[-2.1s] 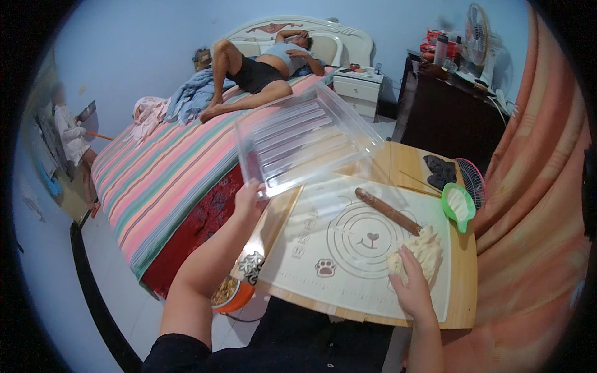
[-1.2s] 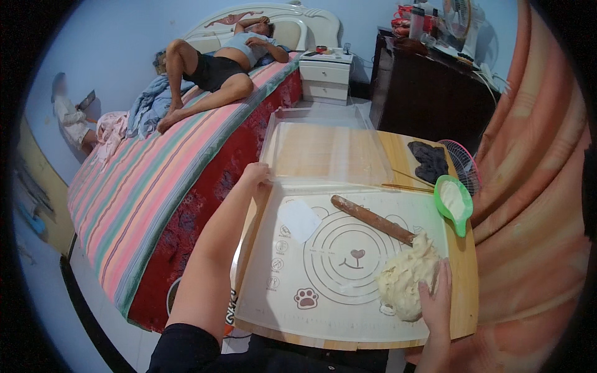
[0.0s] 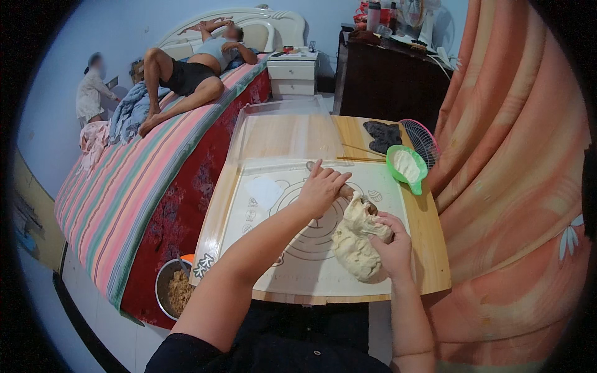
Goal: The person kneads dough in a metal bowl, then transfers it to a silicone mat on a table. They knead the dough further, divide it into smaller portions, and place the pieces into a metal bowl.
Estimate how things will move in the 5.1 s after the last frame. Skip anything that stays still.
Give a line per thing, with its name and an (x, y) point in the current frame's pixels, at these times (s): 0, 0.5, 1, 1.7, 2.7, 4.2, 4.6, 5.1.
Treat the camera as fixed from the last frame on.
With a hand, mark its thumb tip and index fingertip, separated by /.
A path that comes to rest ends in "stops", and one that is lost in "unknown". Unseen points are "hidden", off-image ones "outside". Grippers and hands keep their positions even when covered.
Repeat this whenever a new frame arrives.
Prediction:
large lump of dough: (360, 241) (371, 249) (358, 245) (281, 206) (233, 223) (317, 234) (302, 236) (306, 241)
wooden rolling pin: (343, 189) (326, 176) (327, 169) stops
left hand: (337, 192)/(348, 175) (336, 181)/(338, 171) (354, 259)/(362, 229) (278, 201)/(270, 181) (215, 215)/(221, 203) (316, 240)/(326, 200) (267, 185)/(270, 161) (300, 254)/(301, 224)
right hand: (373, 236)/(379, 220) (386, 251)/(395, 242) (366, 247)/(369, 236) (420, 169)/(420, 157) (362, 234)/(366, 217) (326, 231)/(334, 209) (333, 237)/(327, 216) (318, 254)/(321, 226)

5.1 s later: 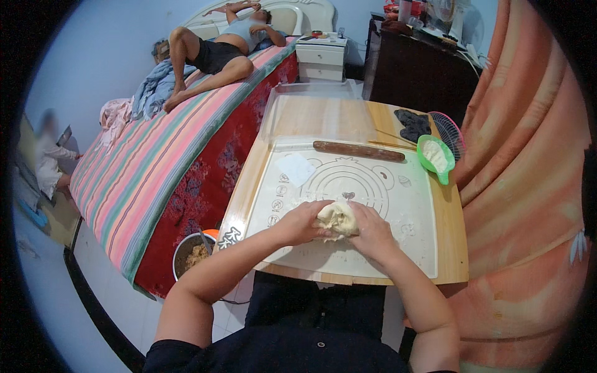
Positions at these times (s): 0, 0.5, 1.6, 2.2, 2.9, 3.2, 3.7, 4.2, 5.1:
large lump of dough: (336, 220) (336, 211) (346, 214) (344, 211) (347, 203) (344, 205) (347, 228) (346, 215) (343, 219)
steel mixing bowl: (64, 135) (64, 135) (64, 135) (64, 135) (64, 135) (64, 135) (64, 135) (64, 135) (83, 276)
left hand: (328, 233)/(331, 203) (325, 208)/(338, 193) (334, 234)/(345, 192) (327, 228)/(340, 192) (333, 210)/(341, 193) (334, 219)/(338, 191) (335, 242)/(343, 214) (333, 230)/(328, 195) (96, 321)/(98, 297)
right hand: (346, 234)/(352, 206) (345, 210)/(347, 195) (353, 232)/(357, 194) (360, 223)/(358, 196) (356, 215)/(358, 196) (351, 222)/(356, 197) (347, 243)/(362, 205) (351, 219)/(365, 191) (140, 248)/(140, 223)

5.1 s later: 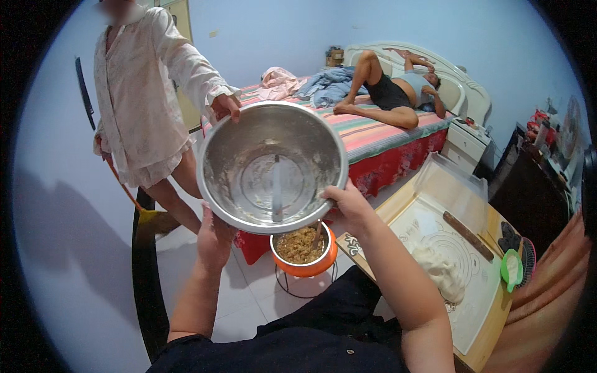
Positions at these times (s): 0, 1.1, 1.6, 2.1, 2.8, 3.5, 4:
clear plastic tray: (451, 191) (451, 191) (451, 191) (451, 191) (451, 191) (449, 189) (403, 151)
steel mixing bowl: (272, 168) (330, 200) (345, 206) (385, 203) (516, 205) (518, 201) (483, 189)
flat metal spatula: (277, 187) (330, 223) (332, 218) (372, 213) (507, 188) stops
left hand: (203, 203)/(224, 191) (325, 216)/(336, 215) (313, 207)/(323, 210) (336, 191)/(348, 186) (416, 199)/(413, 203) (419, 183)/(417, 187) (355, 165)/(354, 168)
right hand: (321, 193)/(324, 177) (365, 236)/(372, 212) (375, 240)/(382, 218) (405, 239)/(412, 221) (515, 248)/(518, 246) (517, 237)/(519, 239) (486, 219)/(487, 220)

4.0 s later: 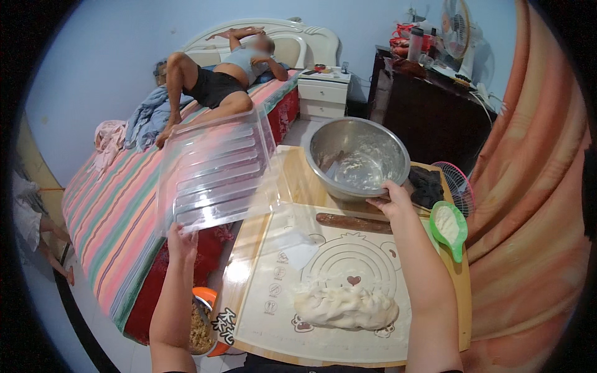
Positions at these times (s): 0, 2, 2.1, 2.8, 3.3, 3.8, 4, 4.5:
clear plastic tray: (220, 171) (354, 164) stops
large lump of dough: (346, 308) (344, 319) (347, 305) (358, 307) (360, 286) (355, 314) (358, 306) (349, 308)
steel mixing bowl: (357, 159) (350, 175) stops
left hand: (179, 222)/(183, 222) (333, 325)/(345, 296) (336, 312)/(343, 289) (347, 315)/(361, 277) (349, 289)/(357, 270) (341, 322)/(356, 288) (341, 310)/(353, 284) (333, 310)/(336, 277)
right hand: (381, 184)/(384, 180) (350, 329)/(355, 294) (354, 309)/(354, 288) (366, 318)/(374, 281) (367, 293)/(372, 272) (359, 327)/(369, 293) (371, 310)/(370, 293) (363, 314)/(373, 279)

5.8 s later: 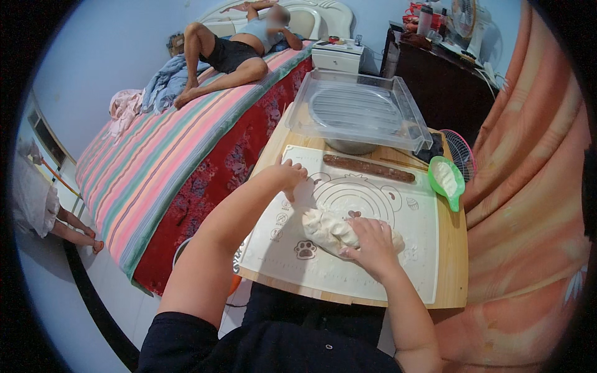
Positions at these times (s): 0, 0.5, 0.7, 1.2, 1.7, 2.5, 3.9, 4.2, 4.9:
large lump of dough: (347, 235) (345, 236) (347, 244) (347, 244) (338, 240) (333, 242) (364, 215) (367, 218) (367, 231)
white plastic dough scraper: (300, 189) (272, 176) (301, 186) (389, 210) (357, 228) (341, 225) (399, 243) (393, 245) (398, 248)
left hand: (291, 203)/(305, 178) (269, 177)/(266, 165) (295, 184)/(295, 177) (361, 220)/(364, 194) (330, 248)/(337, 224) (325, 248)/(327, 234) (355, 220)/(373, 213) (369, 226)/(375, 198) (373, 220)/(363, 188)
right hand: (345, 251)/(351, 221) (349, 237)/(360, 210) (345, 233)/(362, 205) (383, 217)/(386, 205) (362, 230)/(367, 227) (349, 231)/(353, 227) (401, 242)/(415, 230) (397, 244)/(410, 232) (403, 245)/(409, 235)

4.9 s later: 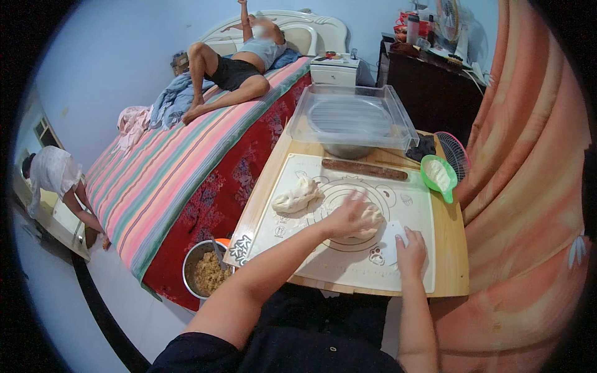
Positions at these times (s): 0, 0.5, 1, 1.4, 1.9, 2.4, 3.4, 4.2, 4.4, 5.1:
large lump of dough: (362, 222) (363, 226) (360, 225) (360, 225) (360, 225) (360, 225) (360, 225) (379, 227) (379, 226) (365, 227)
white plastic dough scraper: (396, 242) (404, 241) (361, 217) (314, 212) (304, 204) (314, 218) (410, 238) (423, 228) (392, 221) (367, 206)
small dough portion: (297, 196) (297, 196) (310, 212) (298, 219) (292, 221) (270, 213) stops
left hand: (369, 215)/(360, 188) (364, 220)/(359, 188) (309, 227)/(304, 202) (303, 233)/(299, 217) (300, 240)/(300, 227) (271, 214)/(264, 205) (354, 234)/(357, 204) (377, 242)/(377, 209) (374, 237)/(370, 213) (361, 250)/(364, 237)
right hand: (400, 239)/(406, 229) (418, 235)/(422, 227) (374, 214)/(381, 206) (319, 213)/(325, 206) (311, 205)/(312, 200) (318, 216)/(326, 208) (412, 233)/(423, 227) (424, 224)/(433, 215) (396, 219)/(406, 210) (370, 208)/(376, 201)

